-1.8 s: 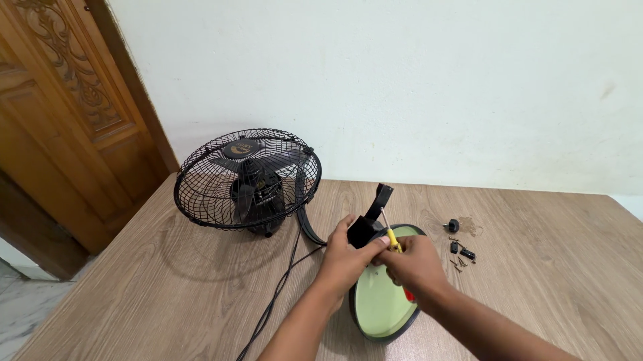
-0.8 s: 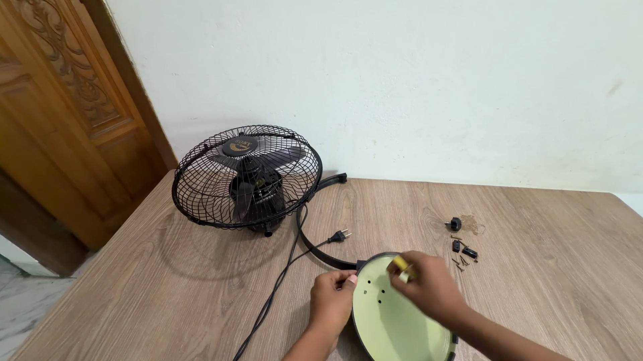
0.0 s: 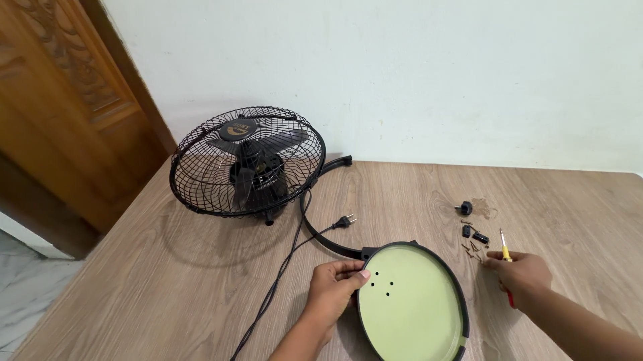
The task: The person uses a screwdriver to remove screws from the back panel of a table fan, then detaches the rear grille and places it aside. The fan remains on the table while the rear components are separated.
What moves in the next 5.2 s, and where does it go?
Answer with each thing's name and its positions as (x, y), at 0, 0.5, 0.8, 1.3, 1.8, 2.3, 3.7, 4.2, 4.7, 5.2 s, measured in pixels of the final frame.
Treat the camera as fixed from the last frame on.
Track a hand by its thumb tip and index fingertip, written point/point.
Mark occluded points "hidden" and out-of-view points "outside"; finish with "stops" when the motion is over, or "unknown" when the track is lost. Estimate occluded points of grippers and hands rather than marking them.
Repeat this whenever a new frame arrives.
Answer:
round green base plate with black rim: (412, 304) (403, 249) (408, 207) (400, 198) (398, 194) (395, 201) stops
curved black fan bracket: (312, 232) (307, 224) (312, 230) (328, 231) (350, 137) (347, 120) (351, 130) (327, 172) stops
yellow and red screwdriver: (507, 263) (477, 241) (478, 218) (456, 219) (453, 209) (447, 197) (442, 191) (430, 208) (417, 217) (386, 209)
left hand: (368, 273)/(365, 268) (349, 225)/(352, 227) (330, 236)/(323, 243) (350, 248)/(350, 252) (368, 190)/(365, 185) (370, 160)/(367, 159) (380, 185)/(365, 177) (359, 211)/(351, 204) (346, 216)/(348, 222) (315, 156)/(322, 186)
right hand: (485, 258)/(488, 260) (452, 233)/(467, 252) (457, 210)/(462, 222) (441, 210)/(440, 218) (432, 199)/(435, 214) (441, 172)/(427, 190) (427, 183)/(436, 183) (420, 200)/(425, 198) (411, 205)/(405, 208) (378, 191)/(372, 208)

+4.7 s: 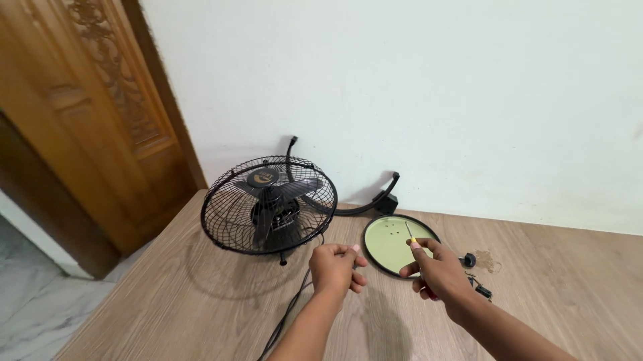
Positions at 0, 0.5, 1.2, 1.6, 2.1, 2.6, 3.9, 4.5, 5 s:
black caged fan head: (269, 207) (269, 207) (285, 219) (294, 210) (323, 191) (358, 242) (334, 244) (339, 245) (340, 255)
yellow and red screwdriver: (419, 256) (391, 245) (373, 216) (372, 216) (419, 191) (463, 221) (434, 257) (437, 246) (434, 230)
left hand: (356, 248)/(357, 253) (333, 195)/(337, 220) (234, 180)/(211, 184) (246, 174)/(245, 187) (251, 141)/(255, 160) (285, 188)/(292, 206) (273, 207)/(278, 215) (275, 207)/(281, 215) (280, 207)/(288, 211)
right hand: (414, 244)/(410, 246) (385, 229)/(379, 243) (352, 200)/(359, 222) (359, 203)/(356, 214) (401, 179)/(391, 184) (443, 213)/(442, 224) (418, 241)/(414, 242) (421, 226)/(415, 235) (414, 208)/(414, 226)

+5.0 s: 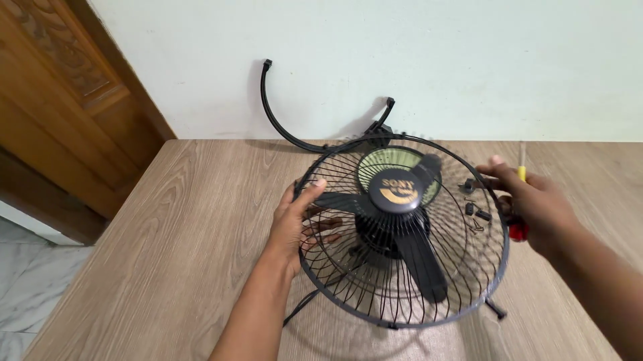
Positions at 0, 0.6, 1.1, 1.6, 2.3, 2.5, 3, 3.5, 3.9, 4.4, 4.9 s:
black caged fan head: (400, 231) (412, 241) (407, 245) (408, 251) (405, 247) (408, 249) (409, 248) (409, 249) (422, 250) (417, 249) (417, 249)
yellow and red screwdriver: (520, 188) (505, 154) (506, 156) (511, 173) (500, 162) (498, 149) (504, 151) (483, 133) (478, 137) (482, 139) (481, 142)
left hand: (322, 182)/(321, 180) (341, 192)/(332, 173) (348, 197)/(342, 190) (350, 209)/(345, 191) (349, 202)/(344, 190) (353, 203)/(348, 192) (355, 196)/(349, 180) (391, 195)/(380, 161) (415, 164)/(409, 150) (367, 114)/(407, 152) (382, 116)/(384, 152)
right hand: (495, 162)/(482, 181) (470, 154)/(481, 167) (471, 152)/(467, 162) (486, 173)/(463, 173) (469, 159)/(457, 168) (467, 145)/(460, 163) (471, 139)/(464, 163) (438, 141)/(446, 140) (443, 137)/(460, 157) (451, 138)/(463, 154) (449, 139)/(462, 157)

